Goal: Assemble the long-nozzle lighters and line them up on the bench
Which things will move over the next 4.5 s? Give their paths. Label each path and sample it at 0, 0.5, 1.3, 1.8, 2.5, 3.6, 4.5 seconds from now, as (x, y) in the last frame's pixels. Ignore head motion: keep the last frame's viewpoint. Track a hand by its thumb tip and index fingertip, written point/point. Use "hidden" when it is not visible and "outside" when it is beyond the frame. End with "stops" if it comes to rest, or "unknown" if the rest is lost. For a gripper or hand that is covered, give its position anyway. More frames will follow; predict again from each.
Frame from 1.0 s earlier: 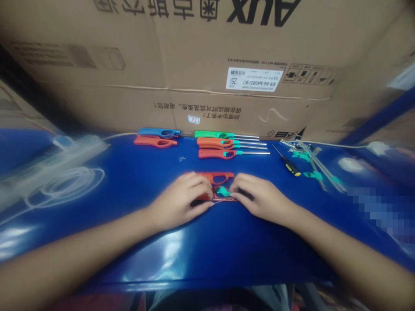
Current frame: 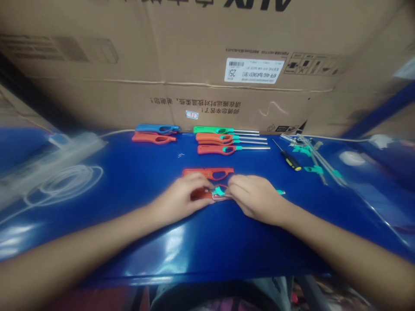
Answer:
left hand: (213, 199)/(214, 192) (213, 200)/(215, 192) (214, 200)/(216, 193) (213, 198)/(215, 192) (213, 199)/(214, 192) (212, 199)/(213, 192) (212, 200)/(220, 184)

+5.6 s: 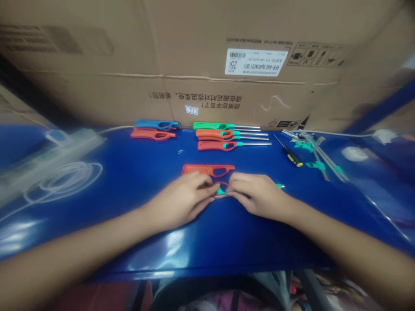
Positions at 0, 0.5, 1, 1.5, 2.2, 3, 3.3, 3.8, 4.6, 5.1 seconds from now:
red lighter body with metal nozzle: (216, 193) (216, 193) (214, 190) (213, 190) (215, 189) (219, 191) (222, 192) (222, 187) (225, 188) (225, 189)
green plastic trigger: (220, 191) (220, 191) (220, 189) (220, 190) (220, 191) (220, 191) (224, 191) (227, 185) (232, 186) (232, 187)
green nozzle collar: (279, 186) (280, 186) (278, 184) (277, 181) (279, 184) (282, 187) (291, 193) (291, 181) (294, 183) (294, 183)
left hand: (213, 198)/(224, 190) (213, 198)/(226, 188) (212, 196)/(220, 178) (213, 197)/(222, 183) (214, 195)/(220, 186) (205, 199)/(223, 185) (205, 199)/(220, 181) (206, 195)/(217, 180) (205, 197)/(219, 186) (206, 198)/(219, 186)
right hand: (231, 192)/(229, 197) (234, 192)/(233, 196) (233, 195)/(231, 189) (228, 195)/(230, 190) (232, 187)/(224, 175) (296, 145)/(294, 141) (298, 147)/(292, 139) (298, 150)/(290, 143) (299, 150)/(294, 147) (309, 137)/(310, 132)

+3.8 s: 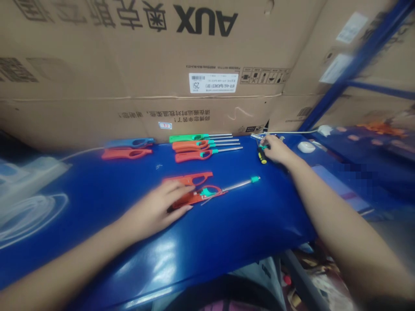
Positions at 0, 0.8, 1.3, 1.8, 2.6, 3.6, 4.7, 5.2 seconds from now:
red lighter body with metal nozzle: (202, 195) (204, 196) (205, 196) (194, 198) (199, 200) stops
clear lighter fuel tank: hidden hidden (272, 135) (212, 181) (195, 195) (191, 196) stops
right hand: (266, 151)/(259, 145) (266, 150)/(262, 148) (271, 139)/(271, 135) (205, 190)/(211, 183) (208, 190)/(202, 190) (207, 195)/(210, 194) stops

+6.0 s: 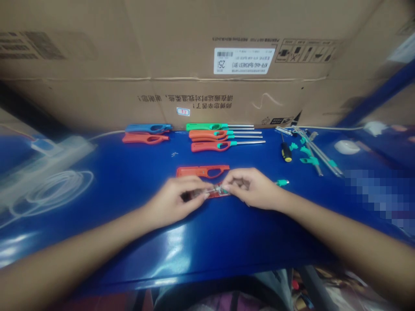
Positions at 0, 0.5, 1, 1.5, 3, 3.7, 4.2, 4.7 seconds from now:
right hand: (223, 188)/(225, 191) (221, 185)/(225, 188) (220, 187)/(223, 189) (222, 184)/(219, 182) (224, 184)/(223, 190) (225, 190)/(221, 192) (226, 188)/(222, 191) (223, 185)/(222, 188)

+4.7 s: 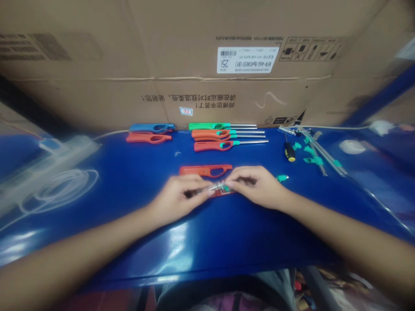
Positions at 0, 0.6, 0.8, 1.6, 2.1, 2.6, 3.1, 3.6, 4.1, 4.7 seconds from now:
red lighter cover shell: (206, 170) (206, 170) (206, 170) (206, 170) (206, 170) (206, 170) (206, 171) (214, 168) (217, 181) (214, 187)
left hand: (211, 194)/(218, 189) (213, 193)/(219, 188) (213, 193)/(219, 187) (206, 193)/(210, 190) (205, 192)/(210, 190) (204, 192)/(208, 190) (195, 184)/(204, 180) (190, 185)/(205, 171) (200, 193)/(207, 181) (200, 197)/(208, 187)
right hand: (226, 184)/(225, 187) (228, 181)/(225, 186) (227, 181)/(225, 185) (234, 192)/(219, 185) (232, 207)/(213, 192) (234, 190)/(219, 183) (239, 181)/(220, 176) (240, 169)/(241, 171) (232, 182)/(226, 172) (231, 192)/(227, 182)

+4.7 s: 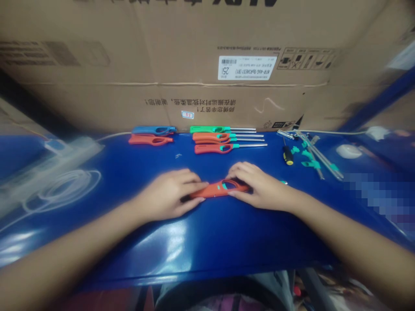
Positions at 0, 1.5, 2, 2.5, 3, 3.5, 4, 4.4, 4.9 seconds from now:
red lighter body with metal nozzle: (217, 192) (217, 186) (217, 189) (216, 193) (215, 187) (209, 179) (209, 178) (213, 185) (212, 189)
red lighter cover shell: (214, 188) (216, 183) (214, 186) (213, 191) (212, 185) (207, 177) (207, 176) (210, 183) (209, 187)
green nozzle collar: hidden (282, 179) (284, 184) (276, 176) (277, 171) (266, 161) (258, 163) (239, 179) (237, 184)
left hand: (200, 199)/(208, 188) (205, 191)/(206, 187) (209, 197)/(210, 181) (209, 202)/(206, 194) (207, 197)/(212, 185) (202, 187)/(205, 181) (201, 187)/(204, 180) (206, 195)/(210, 186) (206, 198)/(211, 191)
right hand: (231, 194)/(226, 184) (232, 186)/(233, 185) (230, 188)/(225, 186) (227, 194)/(222, 189) (232, 184)/(228, 182) (254, 167)/(252, 157) (256, 166)/(256, 164) (238, 186)/(232, 181) (239, 187)/(235, 184)

